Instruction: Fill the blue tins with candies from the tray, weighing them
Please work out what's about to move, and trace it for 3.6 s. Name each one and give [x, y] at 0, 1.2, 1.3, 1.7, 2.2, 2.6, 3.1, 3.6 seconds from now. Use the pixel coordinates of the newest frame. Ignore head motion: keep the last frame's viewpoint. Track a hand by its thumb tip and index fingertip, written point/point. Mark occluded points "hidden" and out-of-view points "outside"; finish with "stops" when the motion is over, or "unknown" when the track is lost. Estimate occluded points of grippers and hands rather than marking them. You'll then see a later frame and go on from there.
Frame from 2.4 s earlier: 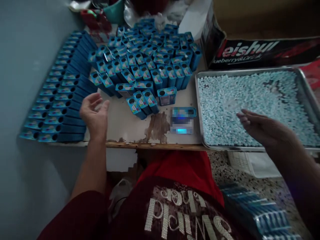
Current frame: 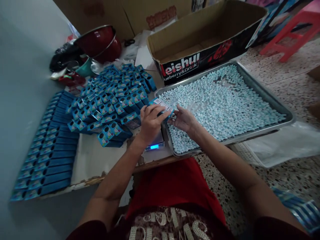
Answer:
blue candy tin: [163, 109] [140, 132] [140, 132] [140, 132] [143, 131] [149, 116] [147, 129] [140, 133]
left hand: [162, 113]/[170, 111] [116, 155]/[112, 151] [113, 155]/[109, 151] [117, 153]/[111, 149] [149, 136]/[140, 126] [156, 125]/[167, 122] [153, 132]/[147, 123] [127, 143]/[125, 136]
right hand: [175, 105]/[172, 107] [156, 123]/[154, 119] [153, 121]/[150, 117] [146, 119]/[149, 117] [166, 122]/[167, 114] [171, 111]/[169, 117] [174, 119]/[173, 114] [175, 118]/[175, 115]

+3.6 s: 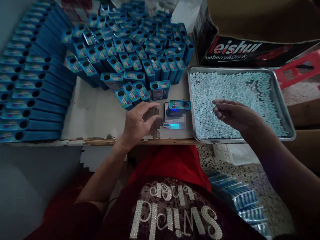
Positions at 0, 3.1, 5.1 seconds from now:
blue candy tin: [179, 107] hidden [50, 50]
blue candy tin: [160, 89] [170, 99] [179, 105]
right hand: [212, 105]/[213, 102] [174, 99]/[179, 103] [215, 108]/[217, 106]

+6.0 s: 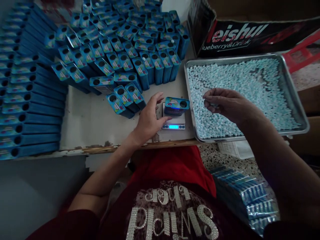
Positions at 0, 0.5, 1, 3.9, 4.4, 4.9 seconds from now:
blue candy tin: [135, 95] [135, 95] [135, 95] [139, 94] [169, 106] [176, 108]
left hand: [171, 117]/[164, 93] [176, 117]/[167, 95] [163, 120]/[154, 99] unknown
right hand: [203, 100]/[205, 99] [194, 101]/[199, 103] [201, 94]/[203, 86] [155, 88]/[144, 93] [181, 106]/[178, 107] [227, 98]/[231, 99]

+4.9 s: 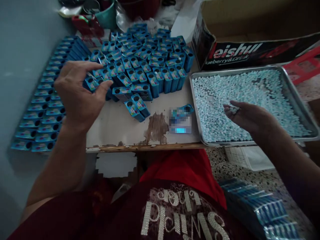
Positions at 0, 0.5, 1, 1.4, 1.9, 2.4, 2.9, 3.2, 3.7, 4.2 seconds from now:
blue candy tin: [183, 112] [183, 112] [182, 113] [183, 112] [208, 102] [207, 102] [198, 98] [192, 103] [183, 112] [184, 113]
left hand: [118, 86]/[106, 65] [175, 115]/[175, 99] [181, 123]/[174, 106] [182, 117]/[180, 109] [201, 101]/[212, 100] [198, 103]/[205, 98] [195, 108]/[204, 108] [181, 106]/[195, 101] [183, 117]/[177, 108] [170, 121]/[165, 109]
right hand: [229, 104]/[233, 105] [210, 109]/[211, 105] [195, 106]/[199, 104] [205, 105]/[207, 103] [215, 101]/[215, 102] [222, 96]/[215, 103] [210, 101]/[205, 103] [204, 102]/[201, 103] [201, 107]/[202, 105] [195, 100]/[196, 98]

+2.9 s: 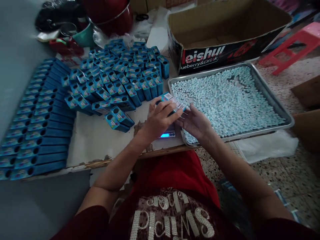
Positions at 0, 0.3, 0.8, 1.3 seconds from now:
blue candy tin: [171, 103] [167, 108] [162, 118] [160, 119]
left hand: [172, 112]/[180, 111] [160, 112]/[171, 106] [164, 123]/[158, 114] [150, 128]/[144, 118]
right hand: [187, 104]/[181, 106] [183, 105]/[179, 106] [180, 111]/[180, 109] [167, 106]/[169, 104]

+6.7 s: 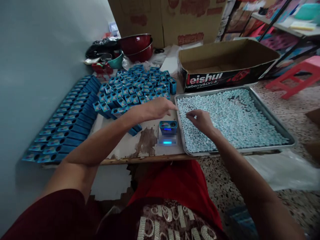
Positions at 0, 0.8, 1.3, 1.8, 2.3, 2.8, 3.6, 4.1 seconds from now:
blue candy tin: [169, 127] [169, 127] [169, 127] [169, 127] [169, 127] [168, 126] [180, 111] [183, 113]
left hand: [166, 113]/[177, 115] [136, 125]/[143, 124] [145, 123]/[150, 121] [155, 132]/[158, 119] [164, 137]/[162, 120] [168, 136]/[165, 121] [178, 114]/[188, 116] [178, 115]/[181, 110]

